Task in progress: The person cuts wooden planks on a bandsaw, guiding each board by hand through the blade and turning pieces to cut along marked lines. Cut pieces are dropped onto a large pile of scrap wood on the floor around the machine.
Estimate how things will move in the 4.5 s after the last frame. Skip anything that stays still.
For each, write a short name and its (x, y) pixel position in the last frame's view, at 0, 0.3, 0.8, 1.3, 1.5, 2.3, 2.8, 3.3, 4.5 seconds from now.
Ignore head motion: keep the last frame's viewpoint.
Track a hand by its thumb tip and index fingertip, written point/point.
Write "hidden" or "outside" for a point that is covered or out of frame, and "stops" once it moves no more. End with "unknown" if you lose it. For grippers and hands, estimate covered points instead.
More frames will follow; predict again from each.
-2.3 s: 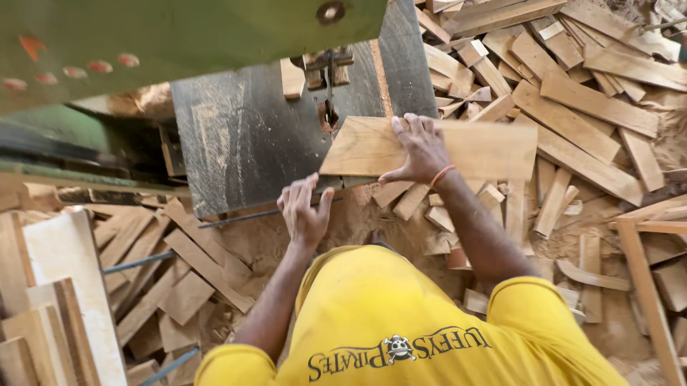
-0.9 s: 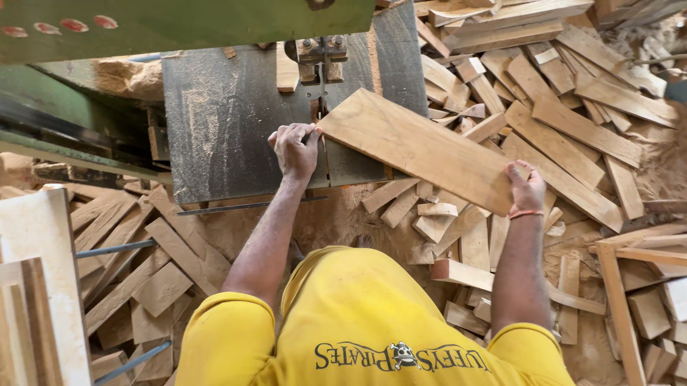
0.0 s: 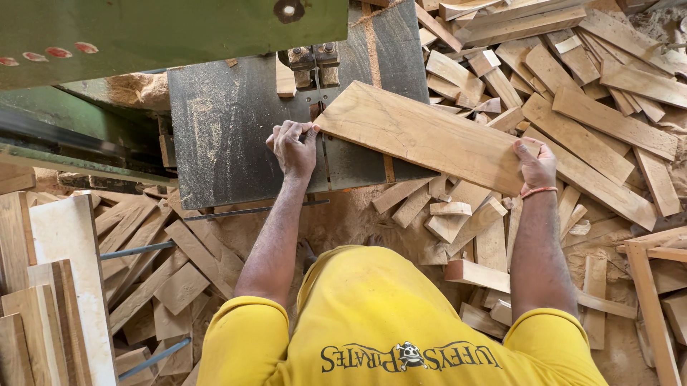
light wooden plank with angled end: (425, 135) (417, 143) (413, 150) (414, 134) (423, 161) (415, 164) (404, 184) (394, 198) (371, 212)
left hand: (319, 125)/(311, 126) (314, 133)/(311, 135) (435, 140)/(417, 112) (433, 128)/(427, 96) (447, 158)/(436, 123) (437, 160)/(425, 128) (427, 179)/(422, 147) (420, 199)/(419, 165) (388, 218)/(401, 189)
right hand: (515, 133)/(523, 130) (508, 150)/(515, 146) (502, 159)/(508, 157) (494, 164)/(508, 166) (514, 188)/(521, 187) (503, 193)/(512, 192) (485, 227)/(492, 227) (470, 257)/(477, 260) (419, 292)/(424, 298)

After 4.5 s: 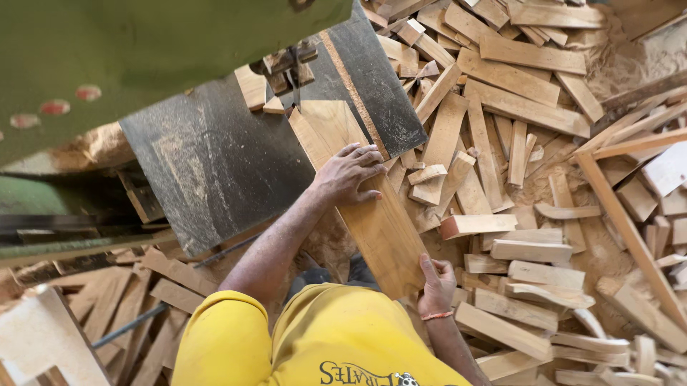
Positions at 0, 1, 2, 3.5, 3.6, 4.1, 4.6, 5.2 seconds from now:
light wooden plank with angled end: (361, 198) (341, 192) (372, 156) (347, 188) (346, 188) (337, 195) (334, 196) (327, 199)
left hand: (381, 197)/(384, 167) (317, 176)/(293, 152) (399, 155)/(381, 133) (323, 182)/(295, 155) (321, 182)/(294, 154) (313, 185)/(290, 155) (310, 185)/(288, 154) (302, 185)/(283, 156)
right hand: (427, 259)/(433, 263) (377, 252)/(381, 219) (438, 179)/(433, 165) (386, 242)/(387, 212) (384, 244)/(386, 213) (374, 256)/(374, 222) (369, 259)/(371, 223) (364, 264)/(365, 227)

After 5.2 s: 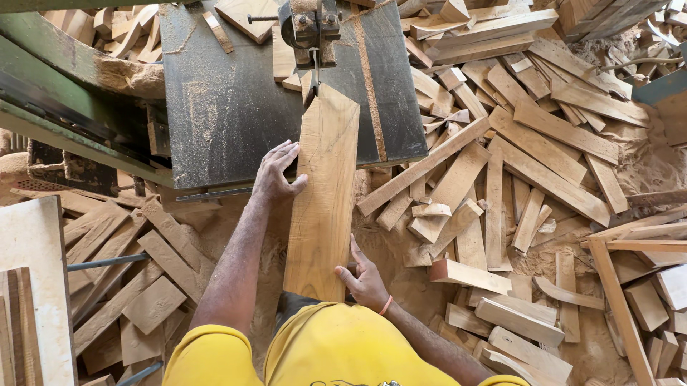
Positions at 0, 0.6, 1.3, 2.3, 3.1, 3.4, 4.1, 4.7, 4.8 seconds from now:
light wooden plank with angled end: (323, 196) (333, 195) (335, 195) (333, 192) (330, 185) (331, 179) (333, 172) stops
left hand: (304, 177)/(296, 145) (314, 183)/(301, 150) (315, 187)/(302, 153) (309, 181)/(301, 150) (305, 173)/(299, 150) (307, 167)/(299, 147) (307, 165)/(300, 146) (314, 176)/(303, 151) (315, 178)/(304, 153)
right hand: (338, 269)/(351, 235) (359, 262)/(363, 237) (363, 258)/(370, 236) (354, 254)/(364, 231) (352, 247)/(360, 226) (352, 240)/(361, 218) (358, 229)/(366, 208) (367, 217)/(373, 200) (369, 218)/(376, 202)

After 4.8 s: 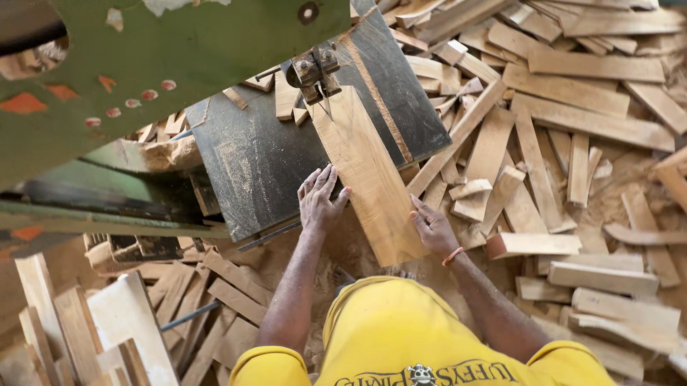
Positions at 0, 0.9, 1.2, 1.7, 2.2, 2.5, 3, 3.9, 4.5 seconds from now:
light wooden plank with angled end: (367, 177) (364, 174) (363, 167) (363, 162) (365, 156) (365, 154) (368, 154) (376, 158) (370, 142)
left hand: (349, 189)/(332, 169) (351, 193)/(332, 174) (353, 188)/(333, 170) (355, 183)/(334, 167) (361, 180)/(339, 164) (361, 175)/(338, 160) (365, 178)/(342, 162) (368, 186)/(345, 169) (364, 166)/(339, 152)
right hand: (411, 213)/(413, 195) (378, 257)/(398, 211) (384, 251)/(401, 203) (393, 242)/(405, 193) (399, 237)/(409, 186) (401, 230)/(409, 181) (407, 231)/(412, 183) (411, 240)/(416, 194) (410, 216)/(411, 169)

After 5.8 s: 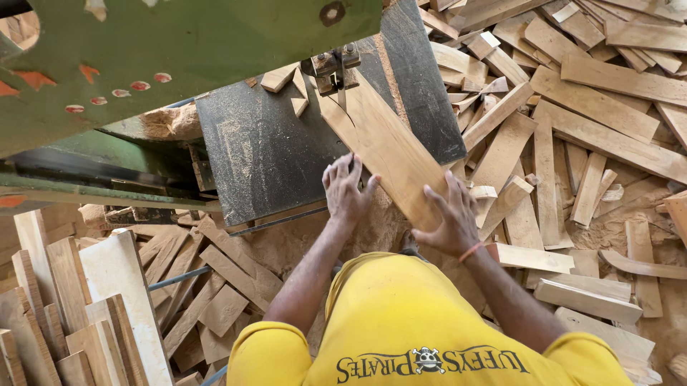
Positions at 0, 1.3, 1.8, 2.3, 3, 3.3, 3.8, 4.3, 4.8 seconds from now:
light wooden plank with angled end: (386, 148) (385, 146) (380, 134) (372, 125) (371, 118) (369, 110) (364, 101) (365, 93) (393, 129)
left hand: (379, 175)/(354, 156) (377, 175)/(353, 156) (373, 159)/(346, 144) (369, 152)/(341, 137) (386, 164)/(352, 141) (384, 156)/(353, 136) (391, 159)/(358, 132) (391, 144)/(360, 118) (394, 187)/(366, 152)
right hand: (415, 235)/(425, 188) (416, 230)/(423, 185) (415, 209)/(418, 164) (413, 200)/(413, 156) (407, 183)/(409, 143) (404, 175)/(405, 135) (399, 165)/(402, 124) (398, 157)/(402, 113) (411, 190)/(435, 156)

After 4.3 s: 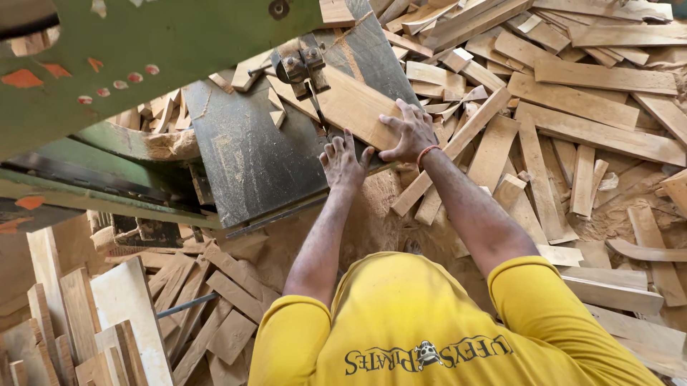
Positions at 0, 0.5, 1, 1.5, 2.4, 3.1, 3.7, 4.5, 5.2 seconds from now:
light wooden plank with angled end: (346, 103) (374, 132) (357, 146) (355, 148) (354, 149) (351, 145) (351, 140) (347, 137) (348, 132)
left hand: (375, 147)/(344, 127) (381, 185)/(353, 158) (341, 193)/(331, 177) (335, 193)/(328, 177) (331, 191)/(325, 175) (329, 185)/(322, 170) (331, 179)/(322, 165) (359, 217)/(329, 189) (365, 209)/(335, 186)
right hand: (382, 158)/(381, 118) (398, 187)/(417, 154) (381, 212)/(389, 182) (380, 214)/(389, 184) (379, 218)/(388, 185) (377, 210)/(384, 179) (380, 199)/(387, 171) (387, 196)/(389, 174) (392, 183)/(394, 165)

